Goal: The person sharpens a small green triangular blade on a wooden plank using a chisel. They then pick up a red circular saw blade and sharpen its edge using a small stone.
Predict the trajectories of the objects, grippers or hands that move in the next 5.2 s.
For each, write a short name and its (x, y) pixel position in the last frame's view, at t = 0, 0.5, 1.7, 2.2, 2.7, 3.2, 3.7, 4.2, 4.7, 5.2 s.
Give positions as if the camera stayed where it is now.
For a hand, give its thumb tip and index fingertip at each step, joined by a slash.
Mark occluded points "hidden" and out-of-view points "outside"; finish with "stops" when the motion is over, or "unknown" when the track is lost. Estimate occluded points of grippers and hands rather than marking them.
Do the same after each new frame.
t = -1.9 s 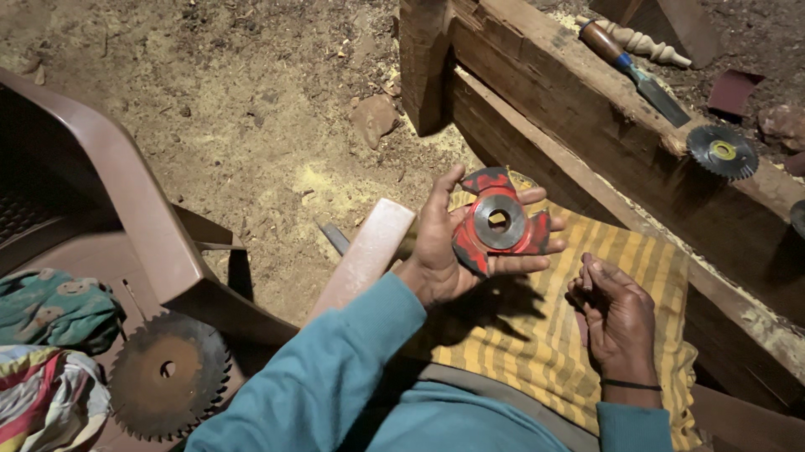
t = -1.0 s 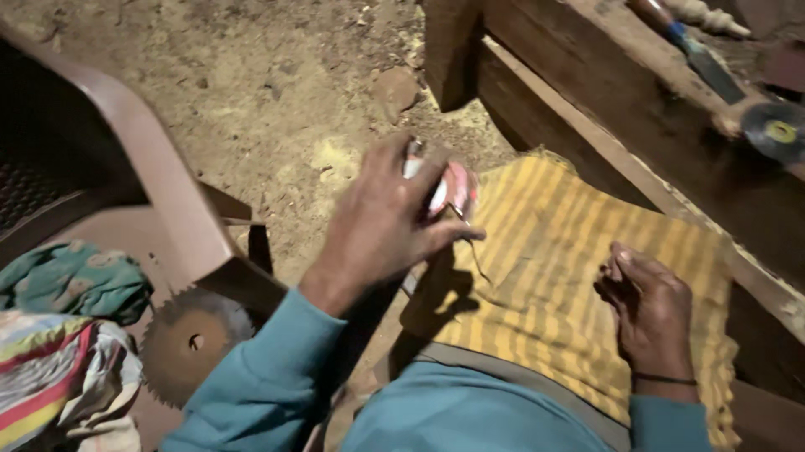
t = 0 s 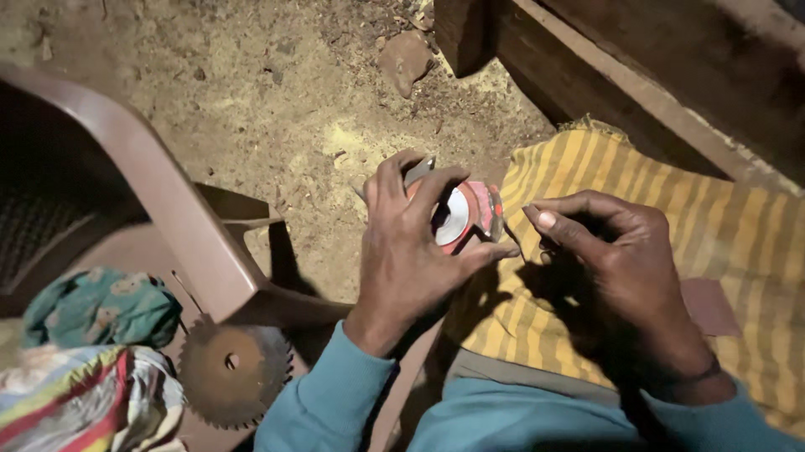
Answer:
red circular cutter blade with silver hub: (439, 213) (431, 227) (400, 205) (382, 217) (366, 227) (367, 236) (421, 236) (426, 229) (435, 209) (443, 227)
small thin sharpening stone: (532, 215) (501, 227) hidden hidden hidden (523, 232) (553, 233) (554, 233) (548, 236) (536, 209)
left hand: (510, 254)/(459, 177) (473, 263)/(447, 176) (436, 203)/(410, 152) unknown
right hand: (540, 214)/(531, 216) (513, 231)/(502, 224) (503, 249)/(492, 232) unknown

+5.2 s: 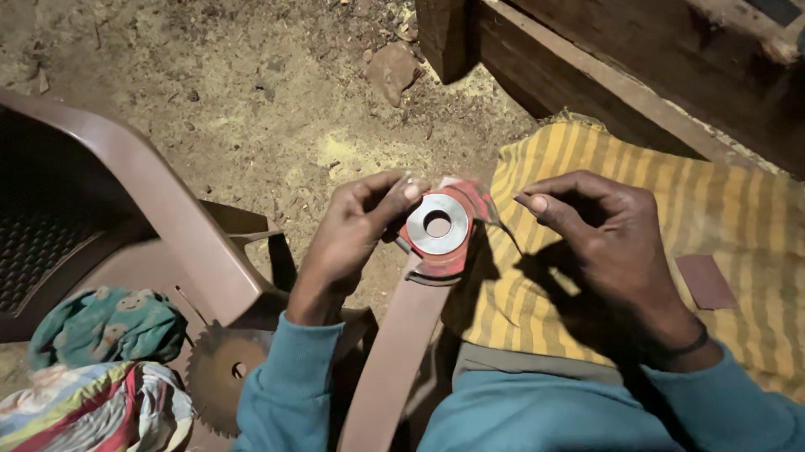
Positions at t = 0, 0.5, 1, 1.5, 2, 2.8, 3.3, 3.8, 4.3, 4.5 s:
small thin sharpening stone: (523, 200) (498, 211) (496, 222) (482, 195) (492, 205) (488, 210) (484, 196) (494, 218) (495, 230) (494, 233)
left hand: (414, 193)/(425, 193) (490, 254)/(430, 172) (472, 243)/(456, 180) (468, 242)/(453, 179) (470, 240)/(456, 178) stops
right hand: (535, 202)/(525, 202) (508, 219)/(505, 209) (505, 215)/(505, 206) (493, 207)/(500, 199) (495, 205)/(500, 208) (496, 213)/(496, 216) (502, 215)/(511, 212) (504, 224)/(513, 222) (508, 233)/(514, 227) (507, 231)/(513, 224)

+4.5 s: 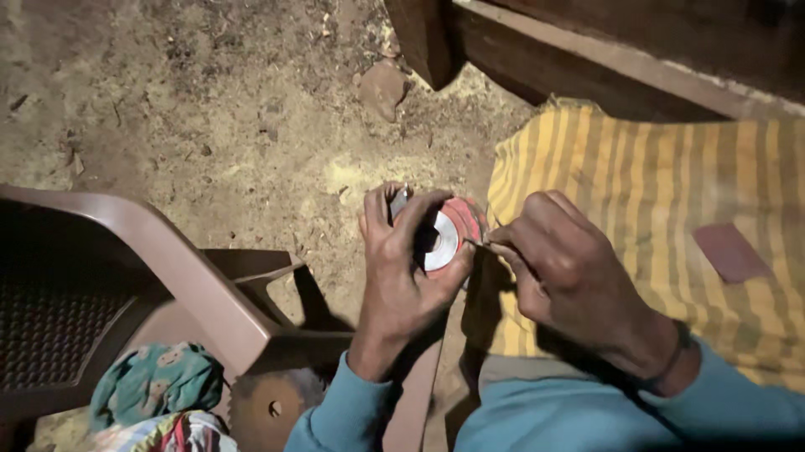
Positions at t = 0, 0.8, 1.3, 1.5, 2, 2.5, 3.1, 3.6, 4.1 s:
small thin sharpening stone: (487, 242) (490, 237) (490, 235) (487, 216) (485, 210) (483, 210) (488, 225) (476, 202) (487, 218)
right hand: (501, 238)/(504, 231) (500, 234)/(508, 231) (499, 230)/(504, 227) (495, 228)/(506, 223) (511, 232)/(515, 223) (499, 226)/(505, 221) (493, 226)/(497, 220) (490, 214)/(505, 210) (490, 204)/(500, 198)

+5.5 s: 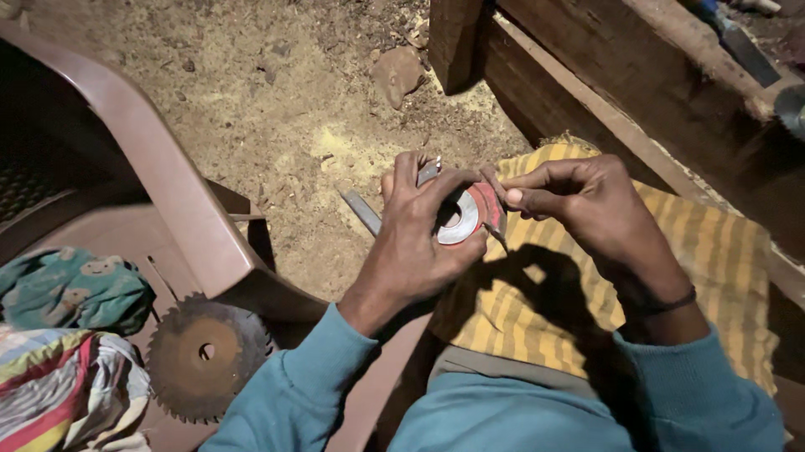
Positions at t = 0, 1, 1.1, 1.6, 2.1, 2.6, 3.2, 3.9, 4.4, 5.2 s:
small thin sharpening stone: (496, 186) (506, 202) (507, 204) (509, 215) (509, 171) (506, 172) (513, 198) (513, 182) (501, 207) (499, 210)
right hand: (515, 194)/(509, 184) (512, 199)/(504, 180) (511, 204)/(503, 183) (513, 203)/(512, 191) (509, 169)/(510, 153) (507, 173)/(509, 155) (517, 180)/(516, 169) (514, 187)/(515, 177) (516, 190)/(515, 180) (516, 193)/(507, 188)

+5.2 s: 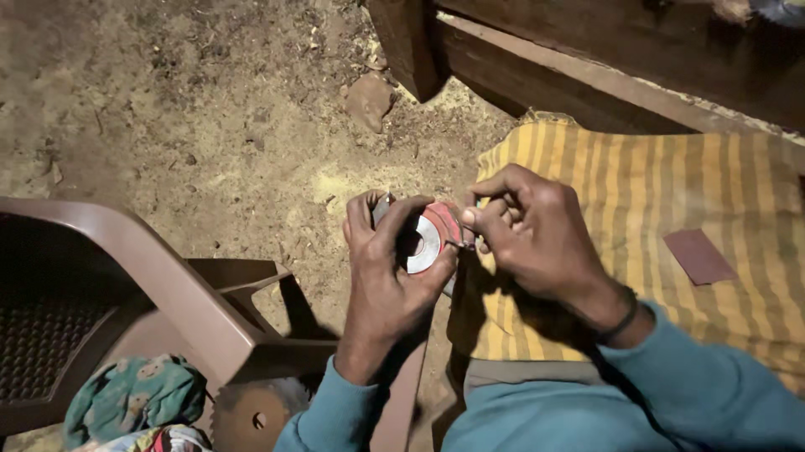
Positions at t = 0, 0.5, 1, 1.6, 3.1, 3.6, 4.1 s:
small thin sharpening stone: (469, 218) (466, 219) (462, 213) (466, 216) (501, 199) (463, 221) (469, 222)
right hand: (479, 198)/(471, 194) (476, 192)/(467, 183) (470, 201)/(472, 192) (466, 195)/(466, 182) (497, 194)/(481, 174) (473, 225)/(470, 221) (475, 215)/(479, 217)

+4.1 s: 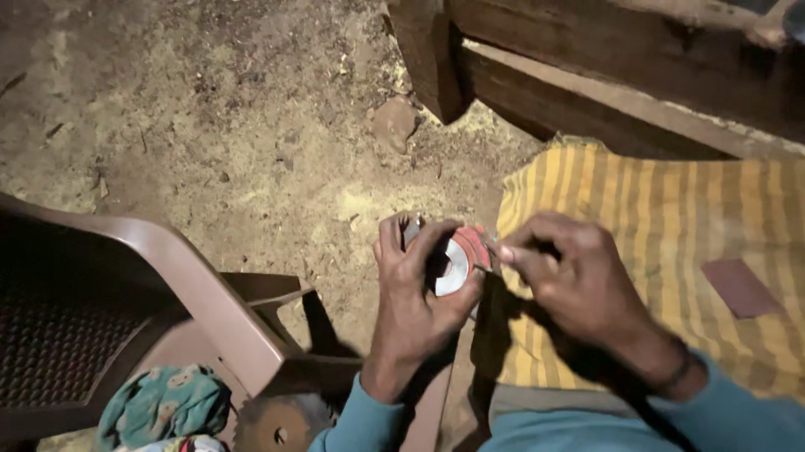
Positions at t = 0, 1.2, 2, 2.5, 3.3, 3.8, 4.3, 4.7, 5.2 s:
small thin sharpening stone: (494, 246) (488, 241) (481, 230) (472, 217) (490, 232) (493, 239) (481, 225) (496, 241) (492, 232)
left hand: (476, 282)/(456, 228) (477, 281)/(458, 230) (476, 278)/(453, 224) (476, 272)/(454, 223) (477, 264)/(455, 221) (477, 272)/(458, 222) stops
right hand: (500, 239)/(504, 241) (493, 233)/(501, 231) (489, 228)/(490, 230) (488, 226)/(495, 221) (493, 230)/(499, 221) (503, 248)/(492, 230) (504, 258)/(496, 234) (514, 247)/(500, 229) (513, 245)/(499, 230)

